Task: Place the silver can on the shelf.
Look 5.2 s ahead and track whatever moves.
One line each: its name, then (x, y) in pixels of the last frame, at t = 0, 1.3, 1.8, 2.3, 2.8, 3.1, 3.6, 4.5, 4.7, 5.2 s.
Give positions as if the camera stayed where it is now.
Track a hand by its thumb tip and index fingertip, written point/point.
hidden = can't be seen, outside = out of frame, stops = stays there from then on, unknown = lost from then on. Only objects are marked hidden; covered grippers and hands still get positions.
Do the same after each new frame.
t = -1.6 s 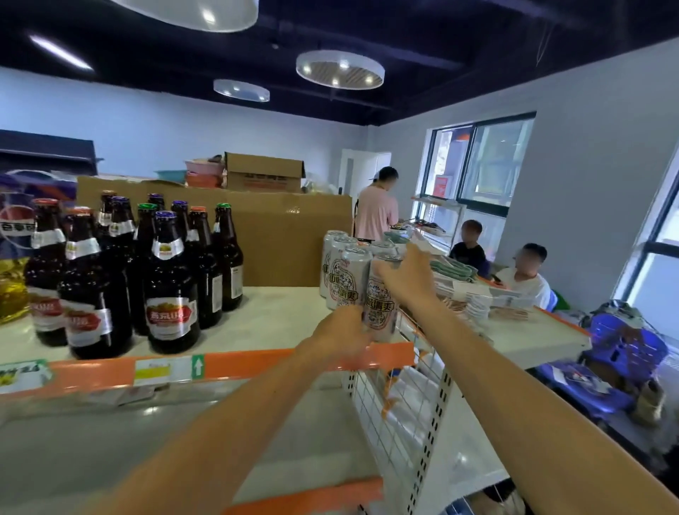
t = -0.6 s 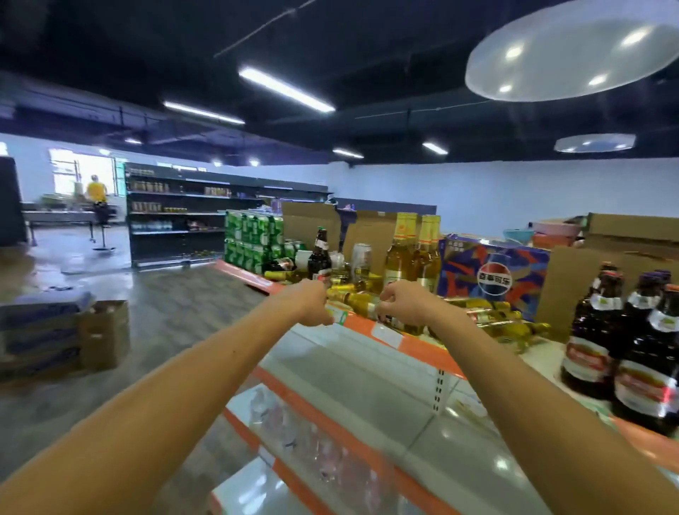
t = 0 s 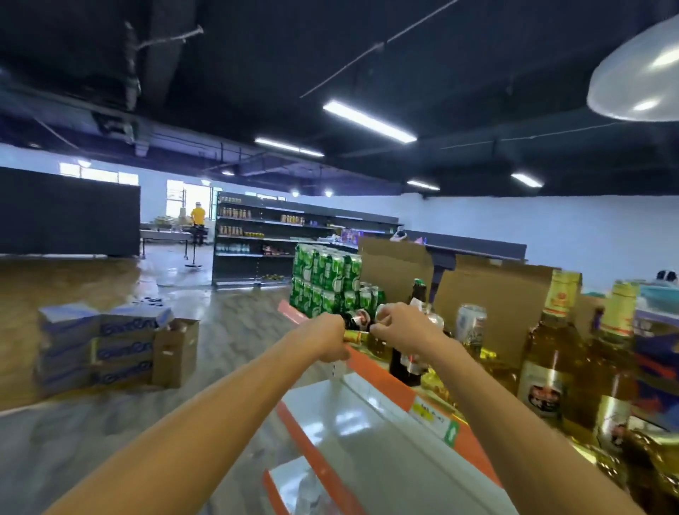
silver beer can: hidden (381, 310) (371, 297) (355, 247) (363, 252) (368, 267) (546, 359) hidden hidden hidden
right hand: (372, 324)/(382, 328) (388, 313)/(395, 304) (373, 307)/(375, 294) (351, 235)/(369, 229) (352, 229)/(372, 237) (356, 242)/(381, 238) (510, 307)/(582, 297) unknown

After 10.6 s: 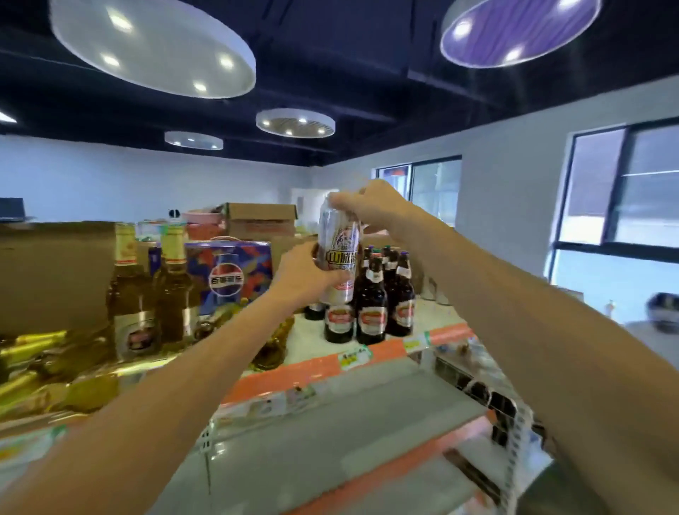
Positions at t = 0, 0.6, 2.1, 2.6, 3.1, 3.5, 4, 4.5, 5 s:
silver beer can: (338, 250) (484, 281) (453, 287) hidden hidden hidden hidden hidden hidden
left hand: (354, 272)/(335, 261) (490, 301)/(471, 287) (461, 300)/(445, 292) (402, 286)/(391, 285) outside outside outside outside outside
right hand: (329, 197)/(347, 215) (482, 245)/(484, 242) (449, 264)/(446, 264) (381, 228)/(373, 227) (47, 314)/(43, 312) outside outside outside outside

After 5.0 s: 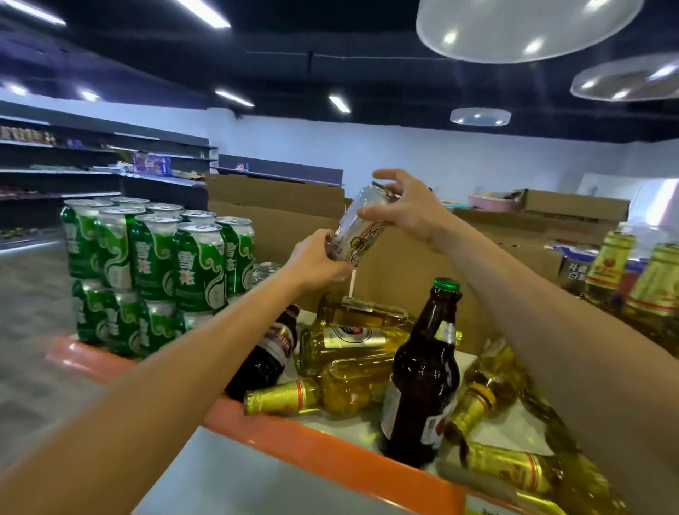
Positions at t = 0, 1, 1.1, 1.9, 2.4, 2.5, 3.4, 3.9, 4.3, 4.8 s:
silver beer can: (361, 225) hidden hidden hidden outside outside outside outside outside outside

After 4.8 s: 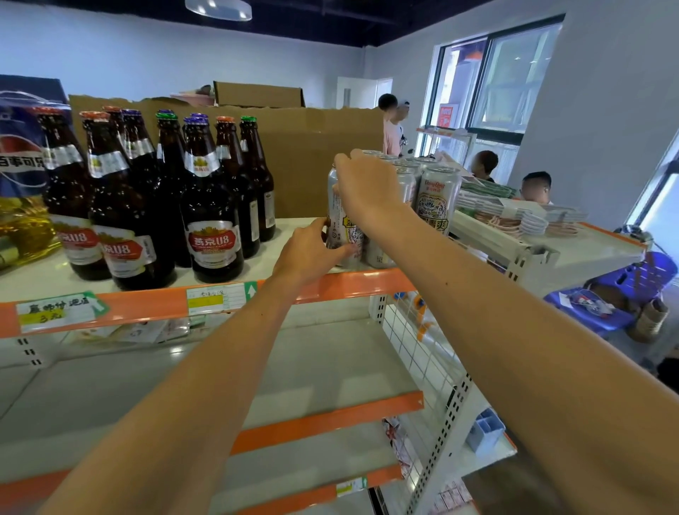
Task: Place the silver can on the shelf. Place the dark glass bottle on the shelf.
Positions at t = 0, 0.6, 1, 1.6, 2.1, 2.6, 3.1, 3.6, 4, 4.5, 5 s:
left hand: (357, 244)/(337, 229) (353, 253)/(335, 239) (308, 232)/(311, 232) outside unknown
right hand: (345, 177)/(346, 161) (346, 181)/(346, 162) (335, 181)/(344, 164) outside unknown

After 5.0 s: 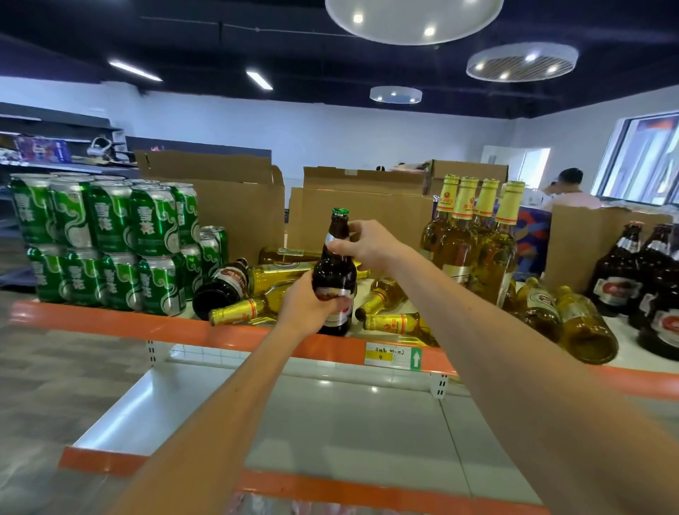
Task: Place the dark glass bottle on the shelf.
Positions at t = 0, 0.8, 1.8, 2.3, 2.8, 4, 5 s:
dark glass bottle with green cap: (334, 277) (334, 277) outside outside (671, 263) outside hidden
left hand: (350, 299)/(333, 274) (350, 298)/(332, 276) outside/(630, 245) outside/(639, 259) (670, 283)/(618, 261) (606, 263)/(589, 264) (201, 287)/(185, 297)
right hand: (327, 244)/(336, 233) (329, 244)/(337, 234) (668, 162)/(672, 178) outside (660, 211)/(669, 206) (595, 171)/(583, 174) (255, 257)/(269, 259)

